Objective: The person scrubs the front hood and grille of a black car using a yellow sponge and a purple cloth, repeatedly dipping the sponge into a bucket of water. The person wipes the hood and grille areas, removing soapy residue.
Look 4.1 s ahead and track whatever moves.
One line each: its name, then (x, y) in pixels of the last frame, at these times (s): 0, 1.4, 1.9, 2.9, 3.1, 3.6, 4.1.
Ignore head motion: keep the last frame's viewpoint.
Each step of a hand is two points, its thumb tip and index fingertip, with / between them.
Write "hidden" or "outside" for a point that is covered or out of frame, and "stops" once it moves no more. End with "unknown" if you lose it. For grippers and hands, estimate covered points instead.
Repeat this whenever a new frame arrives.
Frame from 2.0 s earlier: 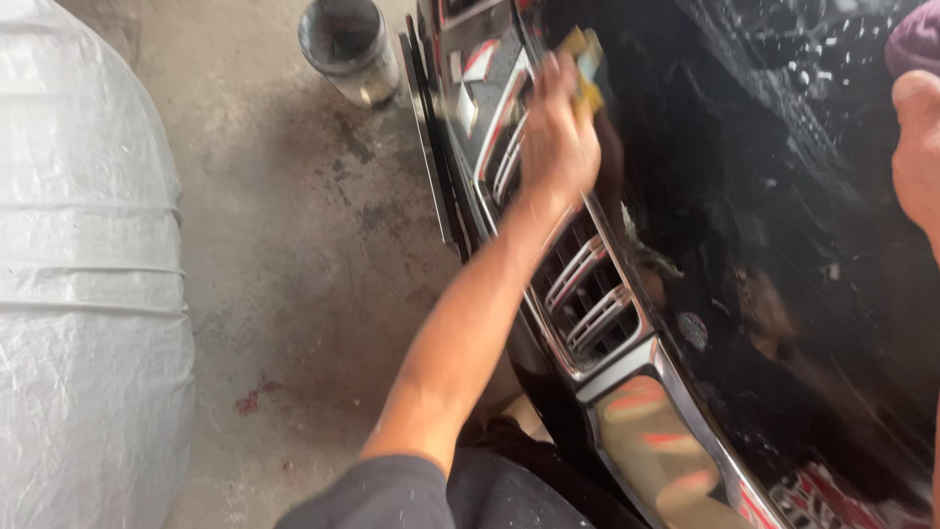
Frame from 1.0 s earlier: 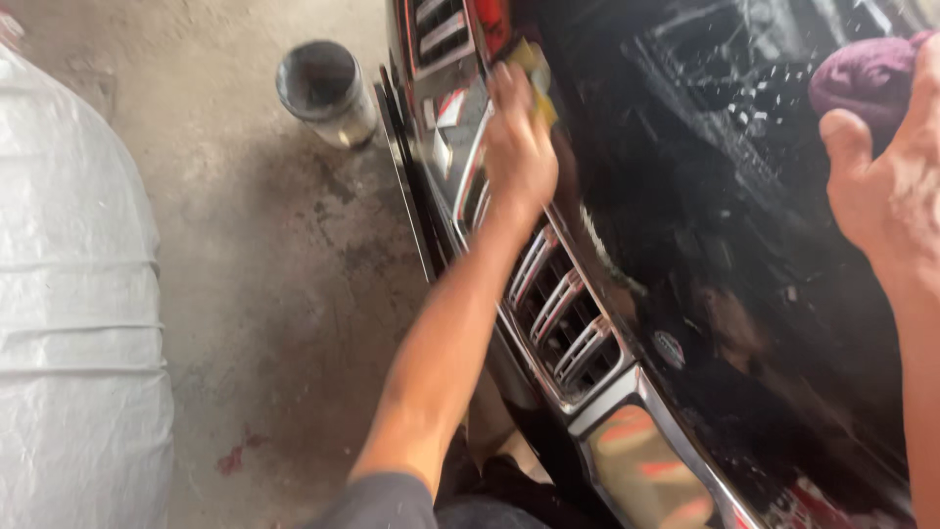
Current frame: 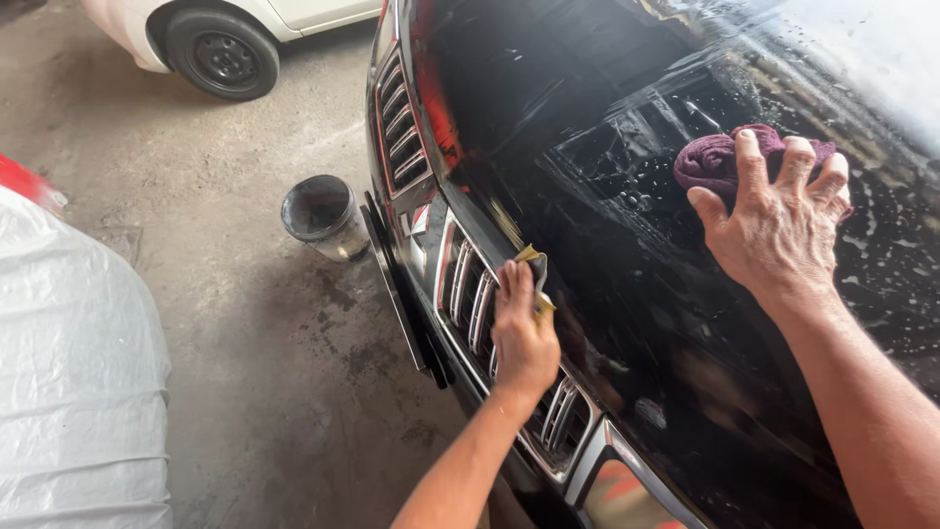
yellow sponge: (533, 278) (479, 197) (482, 171) (522, 251) (580, 118) (620, 193) (699, 187)
purple cloth: (739, 165) hidden (744, 167) (746, 179) (753, 181) (729, 135) (878, 253)
left hand: (526, 271)/(501, 237) (488, 228)/(474, 194) (491, 205)/(476, 167) (527, 248)/(534, 207) (580, 146)/(587, 102) (607, 226)/(627, 173) (678, 213)/(711, 171)

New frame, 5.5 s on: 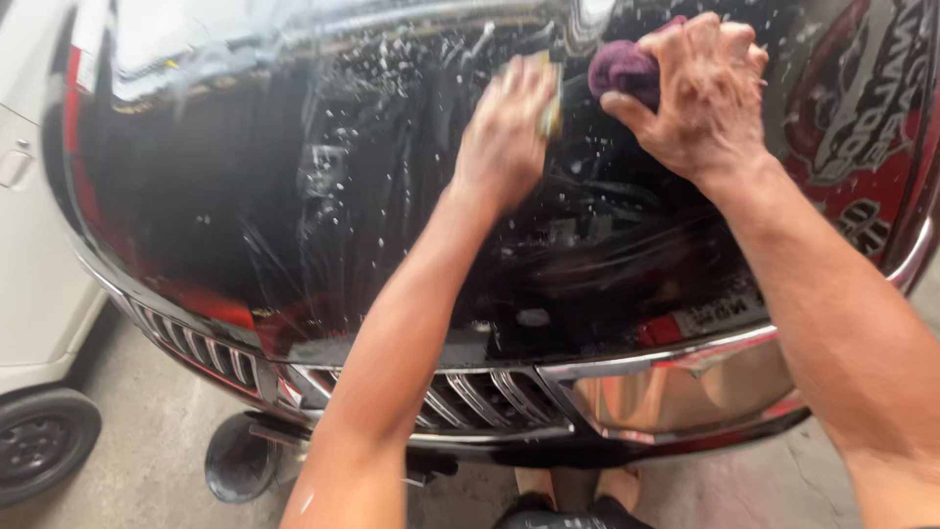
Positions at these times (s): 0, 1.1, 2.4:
yellow sponge: (545, 97) (571, 51) outside
purple cloth: (643, 69) (682, 89) (682, 92)
left hand: (543, 132)/(547, 78) (563, 72)/(580, 28) (580, 11)/outside
right hand: (618, 113)/(665, 62) (637, 120)/(691, 63) (636, 127)/(687, 68)

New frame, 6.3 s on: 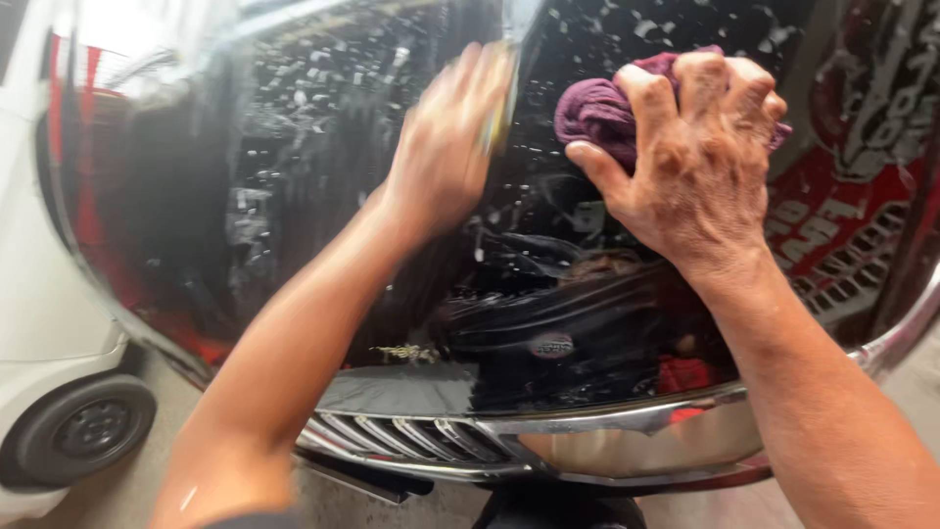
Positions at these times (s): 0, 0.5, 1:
yellow sponge: (498, 97) (421, 318) (501, 141)
left hand: (480, 124)/(497, 67) (420, 314)/(439, 269) (478, 188)/(485, 135)
right hand: (582, 156)/(638, 95) (588, 156)/(637, 95) (618, 162)/(660, 99)

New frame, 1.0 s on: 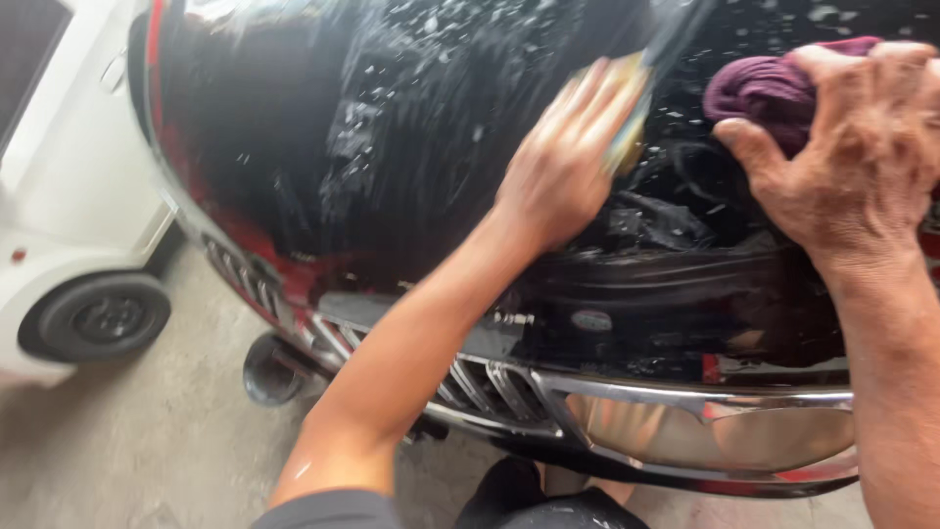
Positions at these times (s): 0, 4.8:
purple cloth: (786, 94) (798, 112)

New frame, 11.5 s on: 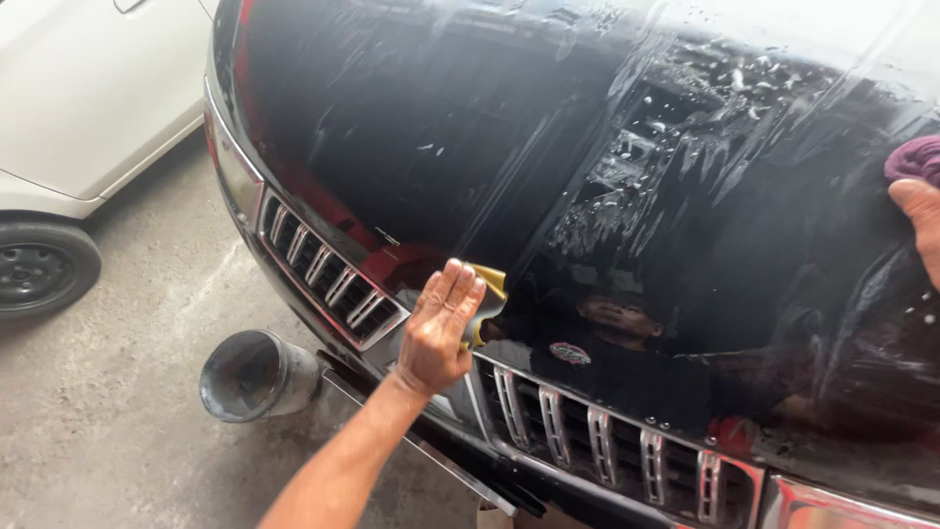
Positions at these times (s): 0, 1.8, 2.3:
yellow sponge: (480, 300) (473, 290) (434, 279)
left hand: (475, 306)/(487, 262) (470, 293)/(428, 280) (461, 301)/(428, 284)

